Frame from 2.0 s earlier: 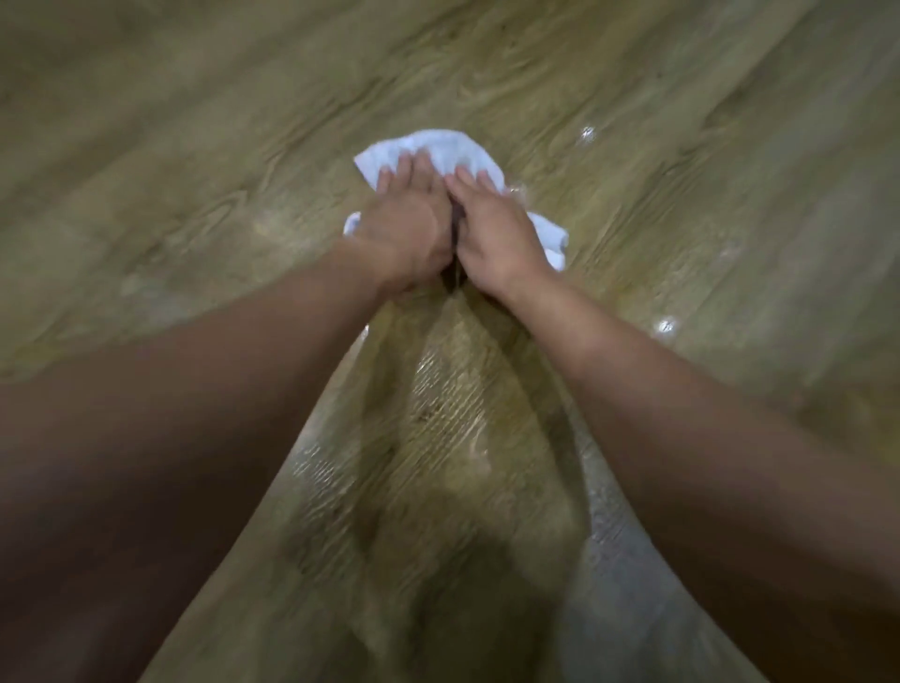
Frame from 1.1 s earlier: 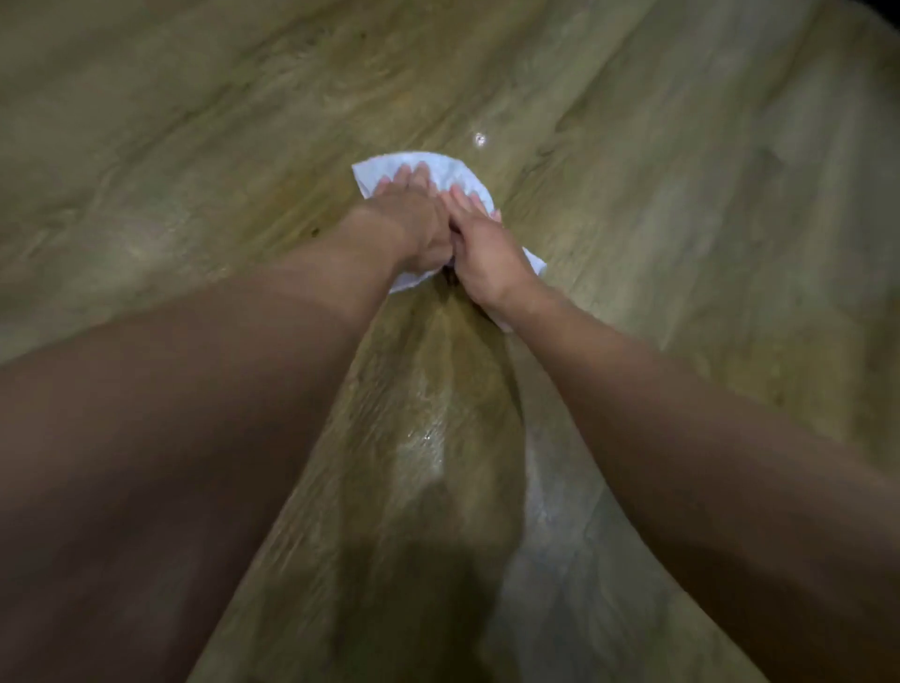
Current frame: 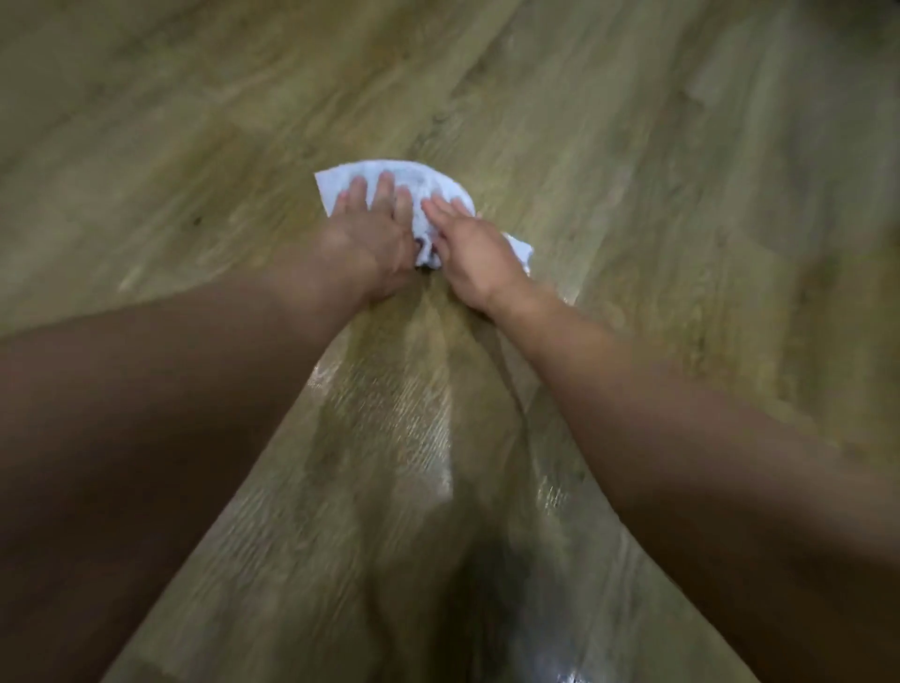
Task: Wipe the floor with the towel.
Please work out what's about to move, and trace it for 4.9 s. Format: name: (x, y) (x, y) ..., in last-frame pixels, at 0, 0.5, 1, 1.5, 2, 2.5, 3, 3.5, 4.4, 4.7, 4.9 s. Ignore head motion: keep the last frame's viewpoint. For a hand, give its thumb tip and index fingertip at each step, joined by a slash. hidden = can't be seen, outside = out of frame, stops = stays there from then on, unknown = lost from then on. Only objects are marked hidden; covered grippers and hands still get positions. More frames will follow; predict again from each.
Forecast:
small white towel: (419, 215) (488, 254) (537, 284) (574, 304) (608, 329) (648, 361) (698, 407) (710, 426) (775, 475) (777, 434) (810, 504)
left hand: (411, 247)/(400, 191) (483, 281)/(474, 218) (535, 307)/(523, 237) (575, 341)/(566, 256) (610, 369)/(596, 281) (646, 411)/(643, 312) (696, 464)/(695, 355) (713, 466)/(710, 371) (761, 513)/(776, 430) (790, 485)/(787, 385) (810, 556)/(828, 461)
right hand: (443, 237)/(429, 196) (513, 256)/(501, 227) (560, 289)/(551, 262) (596, 311)/(587, 278) (640, 353)/(626, 317) (677, 378)/(666, 342) (719, 425)/(712, 380) (731, 428)/(725, 387) (799, 506)/(785, 457) (798, 445)/(801, 401) (821, 528)/(825, 489)

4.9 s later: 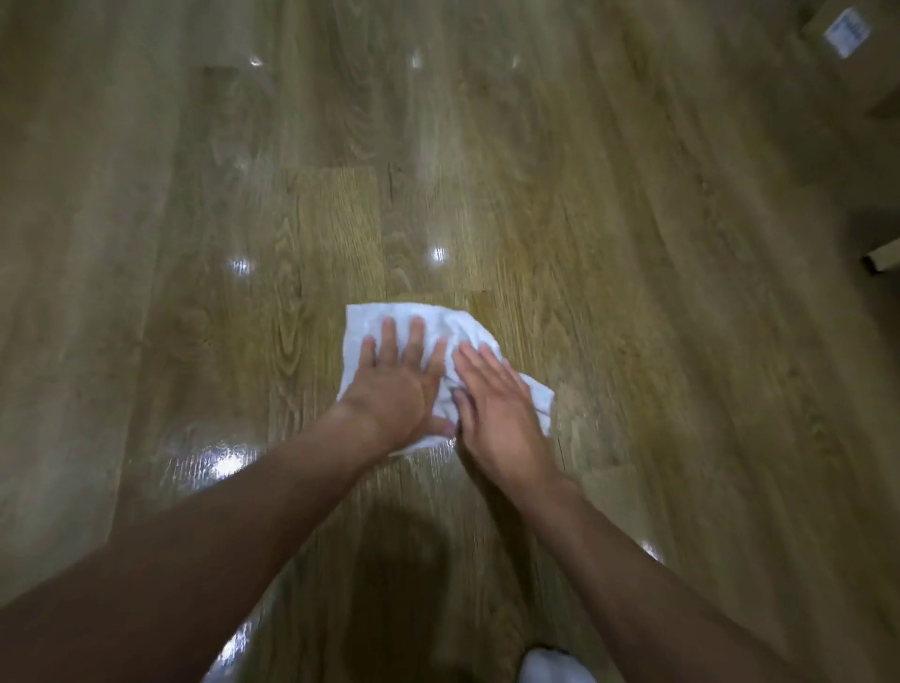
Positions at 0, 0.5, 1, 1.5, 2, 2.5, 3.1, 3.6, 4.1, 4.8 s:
small white towel: (443, 372) (499, 375) (532, 366) (569, 351) (630, 340) (666, 335) (699, 313) (632, 268) (553, 255) (446, 298)
left hand: (459, 416)/(440, 326) (505, 424)/(502, 341) (543, 420)/(531, 324) (589, 395)/(570, 307) (653, 385)/(631, 296) (682, 351)/(674, 299) (708, 333)/(709, 279) (627, 290)/(631, 235) (545, 263)/(548, 232) (429, 320)/(439, 281)
right hand: (458, 386)/(455, 349) (519, 404)/(514, 367) (554, 379)/(545, 343) (603, 360)/(588, 331) (657, 351)/(643, 323) (693, 355)/(686, 325) (726, 322)/(717, 300) (643, 272)/(653, 239) (561, 255)/(565, 229) (451, 304)/(451, 267)

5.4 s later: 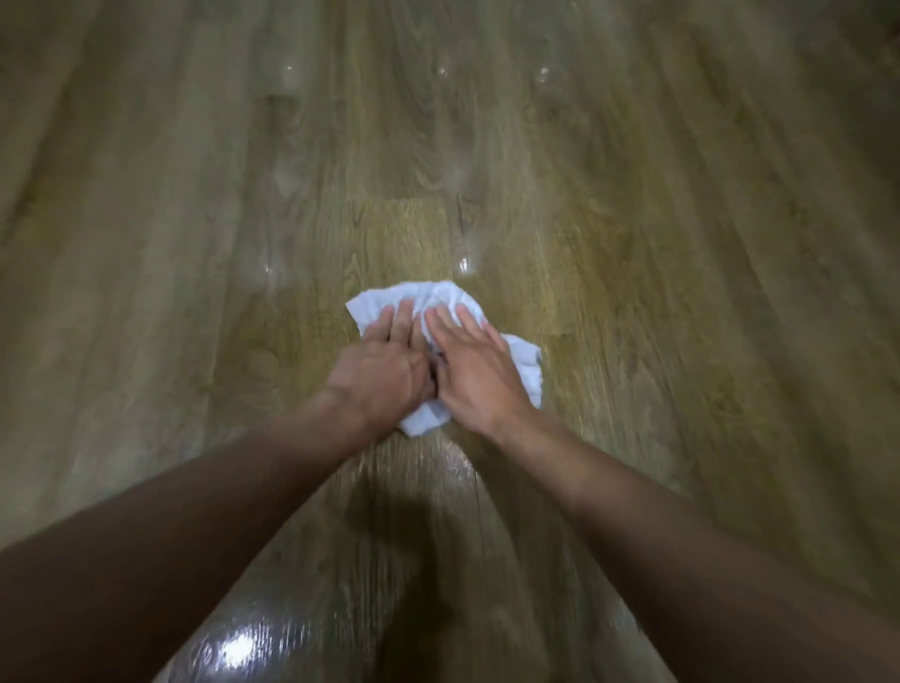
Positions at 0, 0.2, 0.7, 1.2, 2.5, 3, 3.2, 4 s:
small white towel: (433, 345) (402, 305) (317, 329) (242, 329) outside outside outside outside
left hand: (422, 364)/(421, 314) (389, 322)/(387, 278) (310, 349)/(319, 316) (225, 341)/(222, 298) outside outside outside outside
right hand: (433, 351)/(429, 303) (403, 312)/(398, 268) (312, 330)/(308, 288) (238, 333)/(228, 293) outside outside outside outside

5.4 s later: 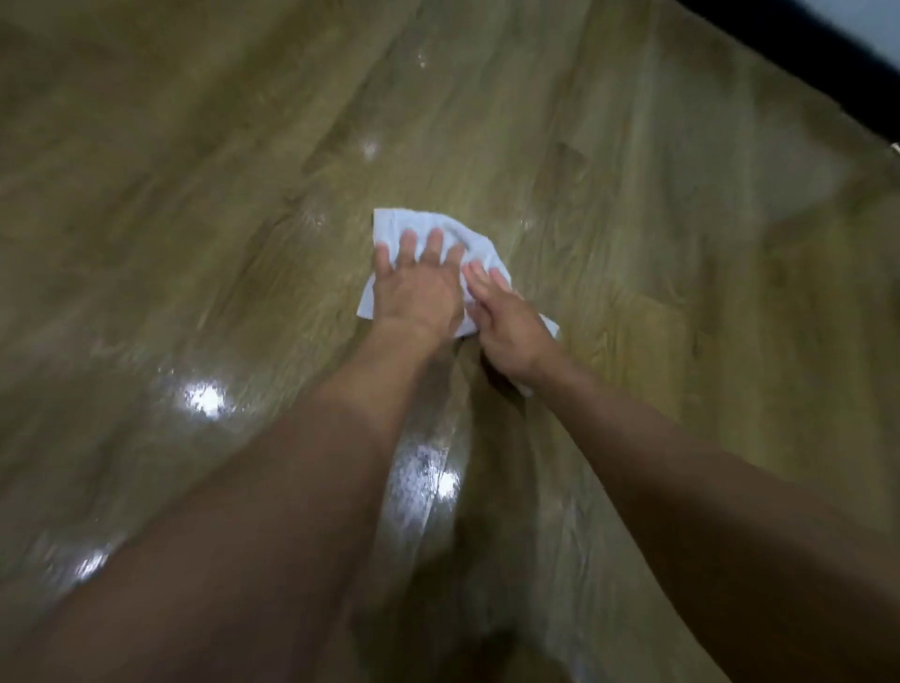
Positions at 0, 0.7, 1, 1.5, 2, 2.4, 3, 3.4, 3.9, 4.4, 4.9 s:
small white towel: (458, 276) (493, 268) (548, 305) (630, 351) (692, 379) (740, 400) (791, 442) (831, 462) (879, 500) outside outside
left hand: (460, 289)/(456, 237) (490, 272)/(467, 225) (544, 310)/(536, 260) (622, 365)/(622, 316) (683, 391)/(687, 347) (725, 410)/(733, 364) (776, 441)/(789, 407) (801, 468)/(836, 433) (855, 503)/(890, 474) outside outside
right hand: (475, 307)/(468, 266) (524, 275)/(503, 248) (588, 322)/(563, 290) (660, 378)/(642, 354) (719, 409)/(700, 382) (760, 434)/(745, 401) (818, 481)/(800, 445) (849, 503)/(836, 471) outside/(895, 509) outside outside

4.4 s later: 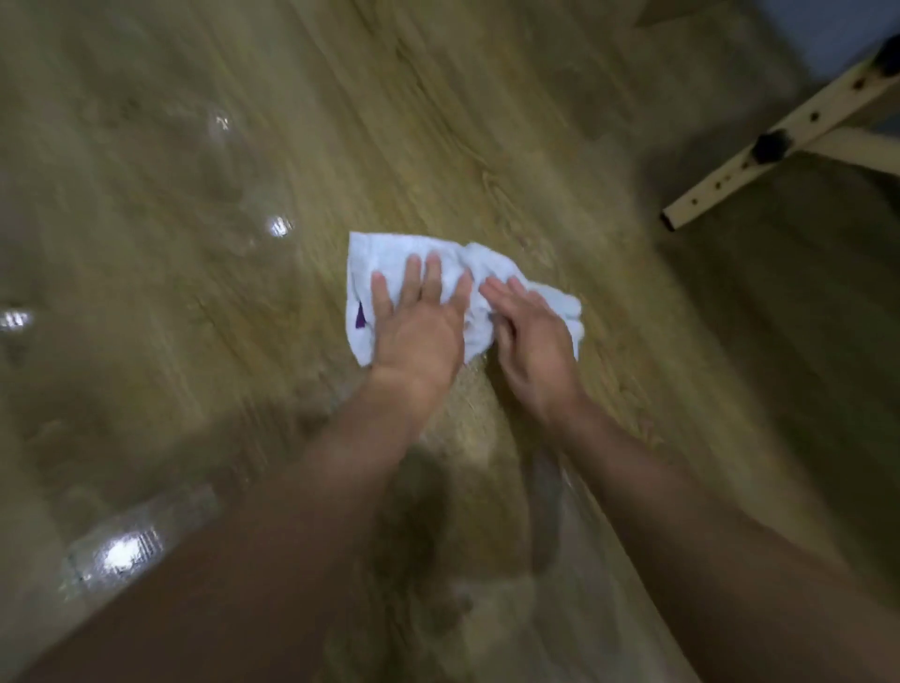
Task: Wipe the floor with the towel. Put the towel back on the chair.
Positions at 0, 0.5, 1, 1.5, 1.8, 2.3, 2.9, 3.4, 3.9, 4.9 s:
small white towel: (470, 297) (547, 265) (572, 402) (535, 295) (280, 328) hidden hidden hidden hidden hidden
left hand: (455, 319)/(464, 260) (542, 277)/(550, 237) (539, 342)/(533, 311) (444, 220)/(451, 210) (259, 13)/(268, 174) unknown
right hand: (504, 319)/(486, 286) (579, 288)/(568, 260) (652, 419)/(660, 389) (649, 280)/(648, 293) (352, 180)/(317, 208) unknown

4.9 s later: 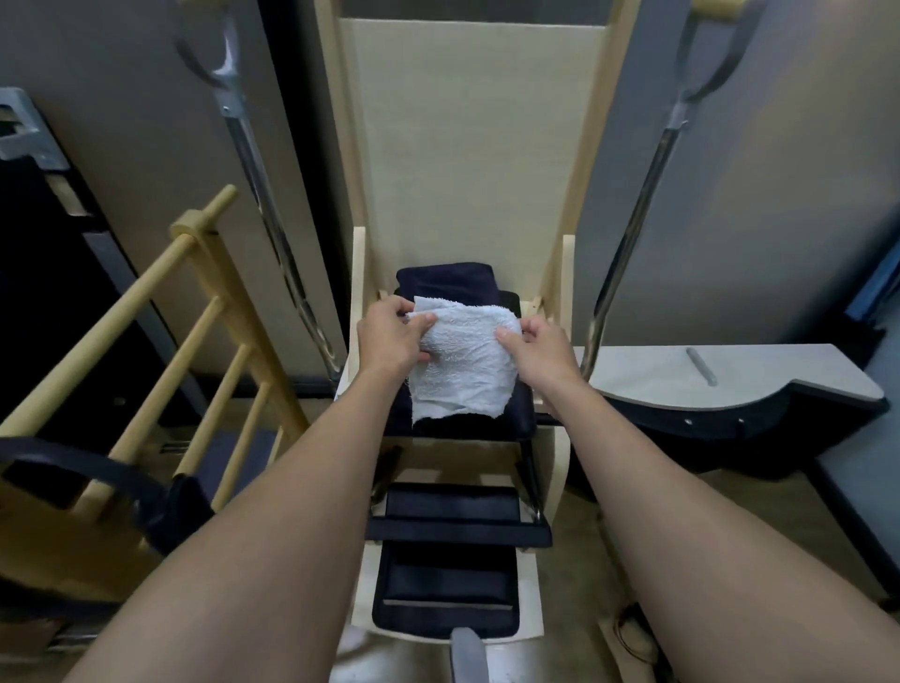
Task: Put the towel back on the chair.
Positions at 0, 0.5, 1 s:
small white towel: (463, 358) (461, 299) (462, 309)
left hand: (431, 314)/(420, 312) (440, 277)/(437, 278) (435, 319)/(442, 321)
right hand: (496, 326)/(499, 330) (487, 288)/(484, 282) (500, 319)/(490, 307)

